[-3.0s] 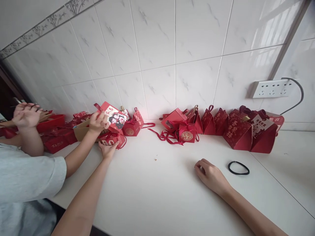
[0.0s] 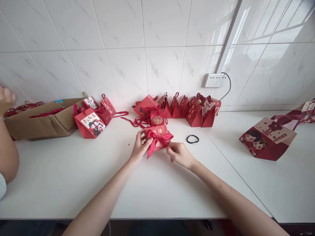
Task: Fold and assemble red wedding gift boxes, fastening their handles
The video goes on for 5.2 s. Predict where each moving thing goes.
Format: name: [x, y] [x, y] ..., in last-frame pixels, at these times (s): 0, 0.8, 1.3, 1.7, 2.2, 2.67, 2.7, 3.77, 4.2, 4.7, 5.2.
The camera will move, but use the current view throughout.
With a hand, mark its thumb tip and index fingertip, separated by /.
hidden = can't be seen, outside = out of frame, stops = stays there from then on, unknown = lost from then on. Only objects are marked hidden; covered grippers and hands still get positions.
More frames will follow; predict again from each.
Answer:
red gift box with ribbon and cord handles: [158, 139] [159, 151] [162, 152] [161, 151] [163, 152] [161, 151] [161, 151] [158, 149] [157, 145] [160, 152] [160, 153]
left hand: [152, 138]/[147, 131] [145, 134]/[148, 135] [153, 145]/[146, 148] [130, 129]/[127, 138] [123, 129]/[124, 126] [127, 127]/[123, 127] [127, 127]/[124, 127] [155, 92]/[153, 105] [158, 91]/[160, 101] [164, 140]/[153, 139] [155, 148]/[151, 140]
right hand: [165, 149]/[172, 155] [195, 124]/[195, 129] [174, 141]/[170, 136] [182, 136]/[180, 136] [183, 129]/[182, 132] [185, 132]/[186, 133] [185, 132]/[185, 134] [160, 108]/[157, 113] [172, 92]/[177, 118] [169, 136]/[165, 142] [165, 142]/[166, 145]

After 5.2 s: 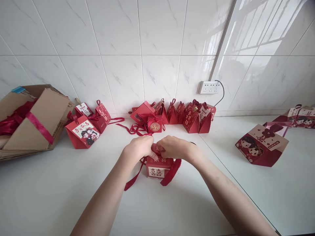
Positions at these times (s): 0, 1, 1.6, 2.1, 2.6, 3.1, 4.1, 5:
red gift box with ribbon and cord handles: [159, 165] [169, 164] [169, 165] [168, 166] [168, 166] [165, 166] [165, 163] [150, 179]
left hand: [155, 159]/[150, 151] [163, 150]/[164, 151] [160, 152]/[161, 151] [158, 152]/[159, 150] [157, 153]/[158, 152] [158, 150]/[159, 152] [137, 117]/[134, 130] [159, 118]/[161, 116]
right hand: [165, 152]/[166, 156] [177, 148]/[179, 147] [177, 150]/[177, 150] [175, 150]/[174, 152] [174, 151]/[172, 154] [176, 153]/[176, 151] [175, 155]/[180, 151] [172, 116]/[170, 121]

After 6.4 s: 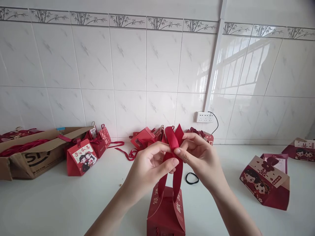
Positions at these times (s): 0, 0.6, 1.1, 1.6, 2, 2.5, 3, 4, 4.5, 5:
red gift box with ribbon and cord handles: [166, 213] [167, 217] [164, 216] [165, 218] [166, 217] [166, 218] [166, 217] [172, 214] [175, 216] [176, 210]
left hand: [180, 157]/[177, 155] [174, 153]/[174, 155] [169, 149]/[167, 150] [171, 153]/[171, 156] [170, 153]/[168, 157] [166, 150]/[166, 154] [174, 154]/[175, 157] [176, 153]/[175, 157] [146, 164]/[141, 165] [142, 180]/[139, 183]
right hand: [174, 148]/[178, 141] [178, 149]/[185, 157] [171, 174]/[177, 182] [170, 162]/[166, 155] [176, 158]/[169, 155] [174, 154]/[168, 145] [180, 147]/[182, 132] [195, 139]/[197, 128] [240, 191]/[242, 179] outside/[277, 229]

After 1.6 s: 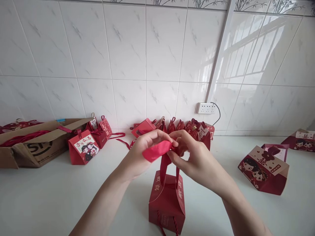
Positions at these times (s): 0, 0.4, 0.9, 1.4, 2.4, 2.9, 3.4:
red gift box with ribbon and cord handles: [167, 203] [167, 202] [167, 203] [167, 202] [174, 199] [175, 200] [176, 195]
left hand: [173, 142]/[173, 145] [172, 142]/[170, 146] [168, 139]/[167, 143] [176, 144]/[177, 146] [178, 142]/[177, 146] [147, 153]/[142, 154] [143, 169]/[141, 171]
right hand: [171, 151]/[168, 144] [178, 148]/[170, 144] [176, 143]/[170, 134] [182, 136]/[185, 121] [199, 128]/[201, 117] [240, 178]/[242, 167] [274, 228]/[272, 211]

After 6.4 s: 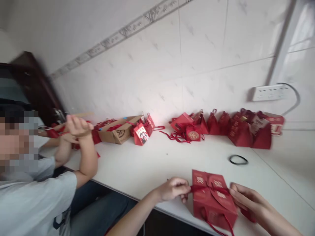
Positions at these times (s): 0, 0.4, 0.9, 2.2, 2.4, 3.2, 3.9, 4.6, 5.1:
left hand: [194, 187]/[185, 194] [197, 180]/[187, 187] [195, 182]/[193, 186] [202, 175]/[202, 177] [203, 180]/[204, 184] [210, 177]/[210, 189] [214, 178]/[208, 183] [215, 178]/[207, 182] [212, 179]/[205, 185]
right hand: [226, 186]/[240, 206] [231, 186]/[233, 200] [213, 177]/[204, 179] [211, 179]/[213, 176] [214, 178]/[215, 177] [219, 179]/[217, 182] [220, 179]/[216, 182] [218, 200]/[212, 194] [219, 190]/[216, 195]

